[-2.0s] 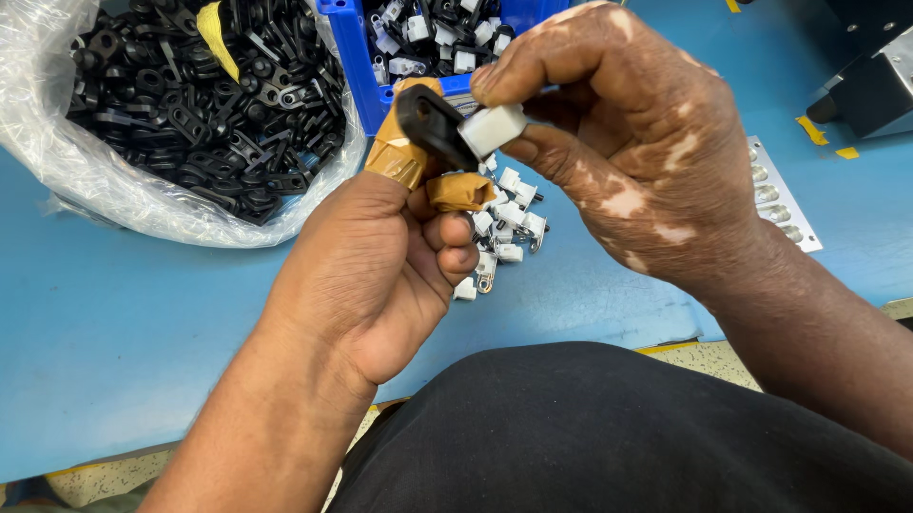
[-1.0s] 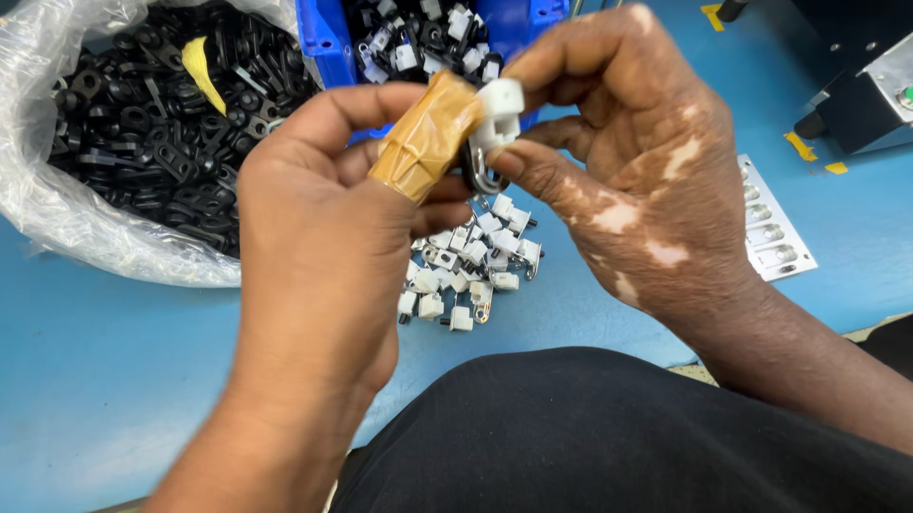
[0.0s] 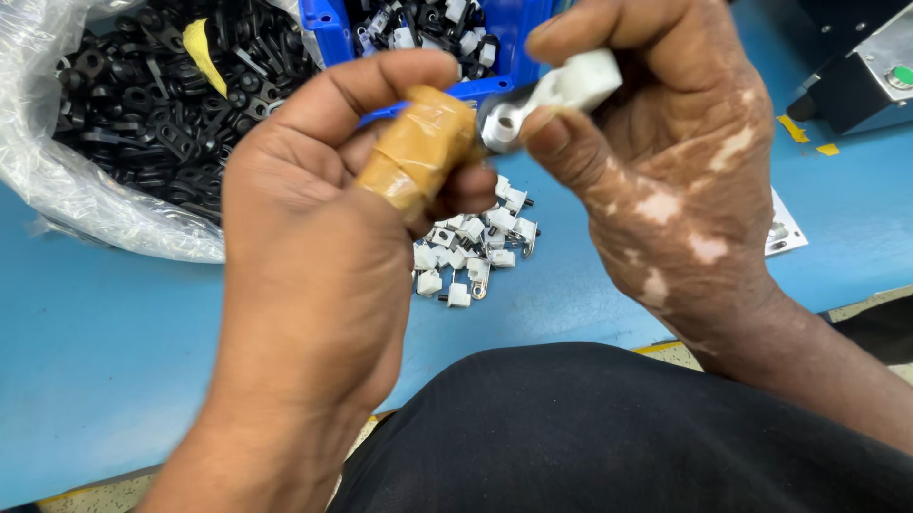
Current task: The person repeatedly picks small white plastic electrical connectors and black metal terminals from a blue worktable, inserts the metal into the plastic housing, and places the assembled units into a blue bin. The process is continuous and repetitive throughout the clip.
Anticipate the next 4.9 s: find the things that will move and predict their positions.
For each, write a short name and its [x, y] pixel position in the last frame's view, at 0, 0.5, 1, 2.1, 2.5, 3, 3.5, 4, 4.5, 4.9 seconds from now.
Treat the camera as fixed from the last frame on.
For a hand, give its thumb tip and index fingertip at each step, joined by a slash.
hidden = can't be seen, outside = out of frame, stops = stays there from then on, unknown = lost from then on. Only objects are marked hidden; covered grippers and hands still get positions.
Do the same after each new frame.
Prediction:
white plastic connector: [582, 81] [548, 97] [543, 111] hidden hidden hidden hidden hidden hidden hidden
black oblong terminal piece: [496, 117] [512, 94] [517, 67] hidden hidden hidden hidden hidden hidden hidden
white plastic connector: [479, 158] [479, 158] [479, 158] [479, 158] [479, 158] [499, 134] [482, 105] [522, 49] [554, 5] [590, 15]
black oblong terminal piece: hidden hidden hidden hidden hidden hidden [454, 160] [522, 139] [513, 125] [537, 80]
left hand: [480, 76]/[474, 30] [469, 101]/[449, 35] [464, 108]/[450, 38] [324, 214]/[333, 184] [269, 209]/[276, 180] [312, 177]/[304, 138] [402, 135]/[418, 120] [471, 102]/[469, 74] [491, 67]/[473, 4] [490, 79]/[471, 21]
right hand: [535, 127]/[564, 70] [504, 110]/[518, 60] [507, 152]/[562, 72] [543, 61]/outside [484, 169]/[496, 141] [497, 153]/[501, 127] [500, 134]/[499, 81] [523, 83]/[515, 35] [531, 87]/[555, 16] [546, 72]/outside

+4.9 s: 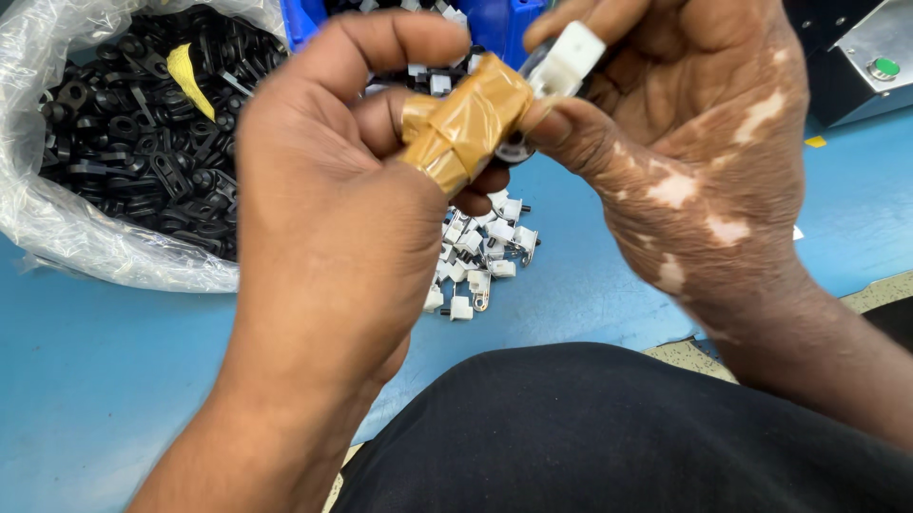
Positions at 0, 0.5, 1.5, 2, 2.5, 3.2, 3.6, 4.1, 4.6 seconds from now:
white plastic connector: [569, 58] [635, 36] [511, 162] [484, 178] hidden hidden hidden hidden hidden
black oblong terminal piece: [522, 114] [578, 49] [502, 87] [461, 159] hidden hidden hidden hidden hidden
white plastic connector: [498, 198] [498, 198] [498, 198] [498, 198] [498, 198] [483, 197] [580, 145] hidden hidden
black oblong terminal piece: hidden hidden hidden hidden hidden hidden hidden [332, 150] [450, 147]
left hand: [477, 114]/[455, 58] [477, 88]/[449, 23] [477, 90]/[469, 3] [409, 182]/[419, 162] [308, 161]/[285, 128] [301, 158]/[280, 113] [227, 189]/[217, 155] [282, 147]/[309, 160] [422, 141]/[466, 149]
right hand: [530, 111]/[572, 37] [545, 105]/[563, 74] [462, 215]/[535, 94] [457, 262]/[484, 180] [538, 123]/[540, 96] [493, 215]/[498, 189] [578, 174]/[579, 149] [519, 142]/[520, 89] [522, 145]/[515, 105]

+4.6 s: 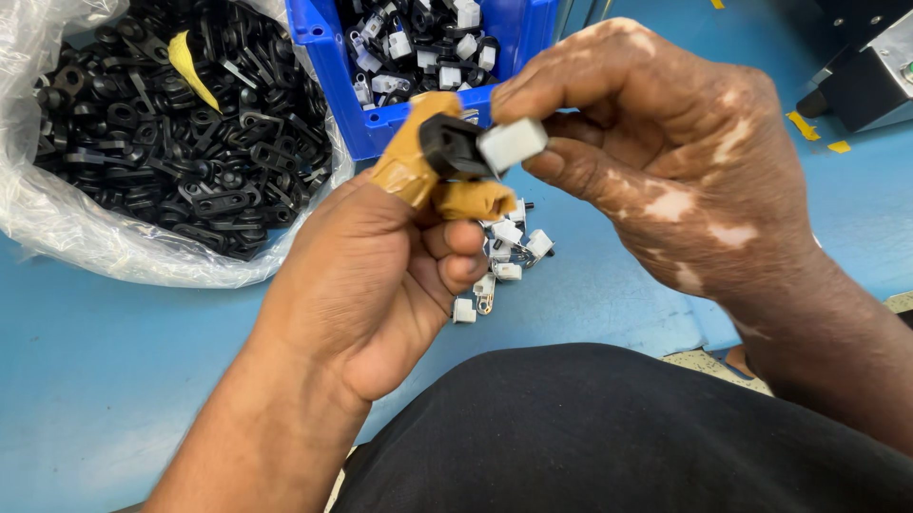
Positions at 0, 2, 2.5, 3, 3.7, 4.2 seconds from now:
white plastic connector: [512, 143] [552, 105] [543, 69] [511, 122] hidden hidden
black oblong terminal piece: [456, 148] [581, 118] [505, 50] [517, 65] hidden hidden
left hand: [428, 142]/[472, 150] [467, 66]/[458, 31] [486, 27]/outside [443, 133]/[471, 20] [211, 230]/[196, 198] [354, 211]/[360, 180]
right hand: [529, 149]/[523, 109] [494, 89]/[510, 69] [504, 106]/[521, 42] [487, 172]/[553, 92] [582, 67]/[589, 4] [517, 228]/[518, 209]

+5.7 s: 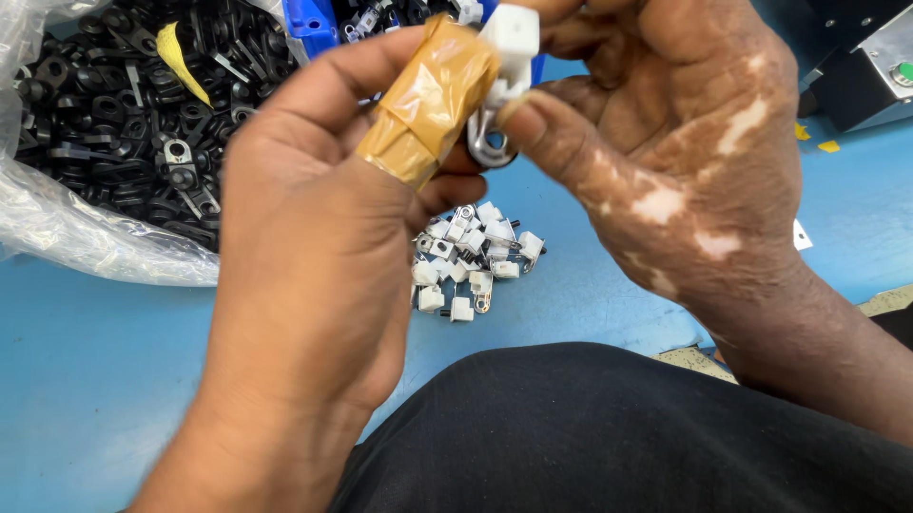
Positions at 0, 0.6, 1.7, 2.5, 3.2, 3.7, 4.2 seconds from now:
white plastic connector: [511, 40] [583, 71] [547, 91] [495, 138] [478, 169] hidden hidden
black oblong terminal piece: [488, 135] [528, 147] [477, 66] [475, 89] [462, 141] hidden hidden
left hand: [435, 153]/[428, 74] [490, 121]/[477, 82] [436, 86]/outside [450, 89]/[439, 36] [387, 177]/[425, 162] [266, 202]/[268, 170] [261, 189]/[251, 170]
right hand: [514, 120]/[526, 42] [555, 114]/[582, 26] [486, 107]/[512, 67] [460, 203]/[533, 106] [451, 229]/[491, 146] [565, 81]/outside [529, 271]/[539, 239]

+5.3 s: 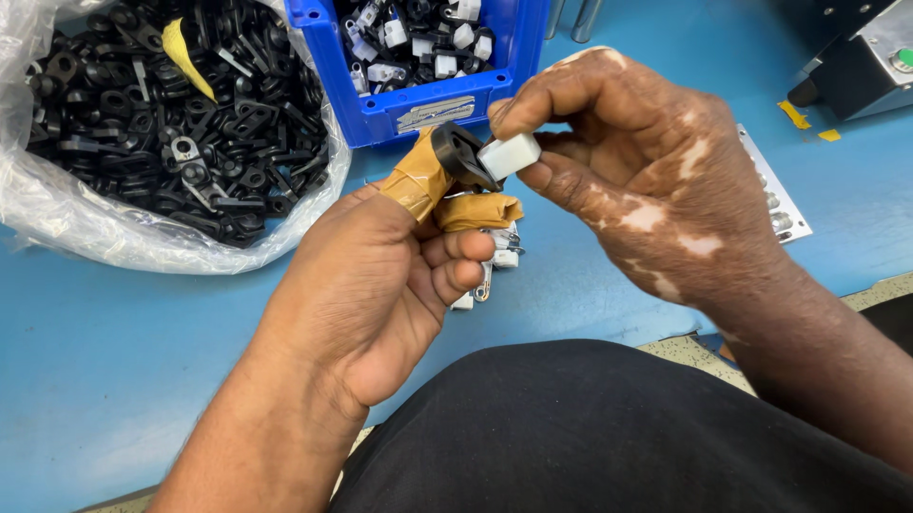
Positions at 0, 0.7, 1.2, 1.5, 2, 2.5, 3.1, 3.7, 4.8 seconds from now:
white plastic connector: [509, 155] [535, 57] [574, 55] [589, 35] [583, 74] [538, 106] [514, 160] [538, 143] [469, 142]
black oblong terminal piece: [464, 155] [500, 107] [514, 119] [515, 104] [545, 81] [477, 79] [517, 92] [522, 106] [501, 137]
left hand: [432, 174]/[476, 168] [455, 134]/[458, 47] [490, 91]/[483, 43] [468, 95]/[466, 67] [464, 115]/[450, 64] [443, 113]/[420, 33] [499, 92]/[472, 10] [468, 135]/[482, 101] [420, 131]/[450, 115]
right hand: [521, 174]/[516, 128] [532, 112]/[545, 22] [530, 120]/[573, 30] [547, 110]/[586, 25] [516, 113]/[536, 68] [486, 120]/[512, 61] [464, 208]/[544, 78] [504, 216]/[573, 93] [511, 202]/[535, 105]

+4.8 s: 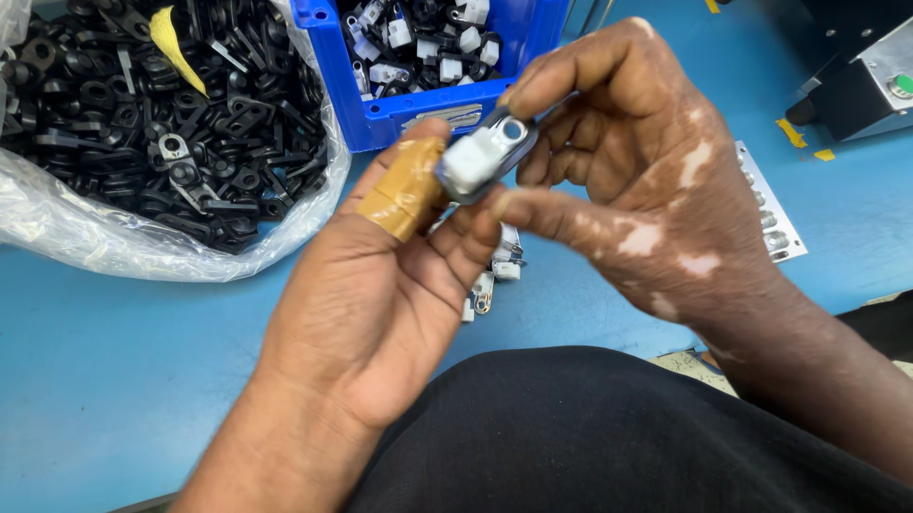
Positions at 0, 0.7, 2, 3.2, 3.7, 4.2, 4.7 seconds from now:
white plastic connector: hidden hidden [551, 194] [534, 155] [590, 131] [614, 155] [594, 114]
black oblong terminal piece: hidden hidden [406, 213] [517, 191] [542, 166] [575, 160] [523, 97]
left hand: [421, 146]/[451, 129] [202, 134]/[183, 113] [368, 223]/[376, 191] [480, 208]/[475, 126] [532, 140]/[515, 68] [527, 151]/[506, 109] [460, 172]/[447, 126]
right hand: [512, 221]/[537, 125] [559, 100]/[573, 56] [551, 225]/[545, 181] [546, 197]/[548, 115] [542, 195]/[593, 97] [555, 193]/[611, 106] [550, 161]/[564, 114]

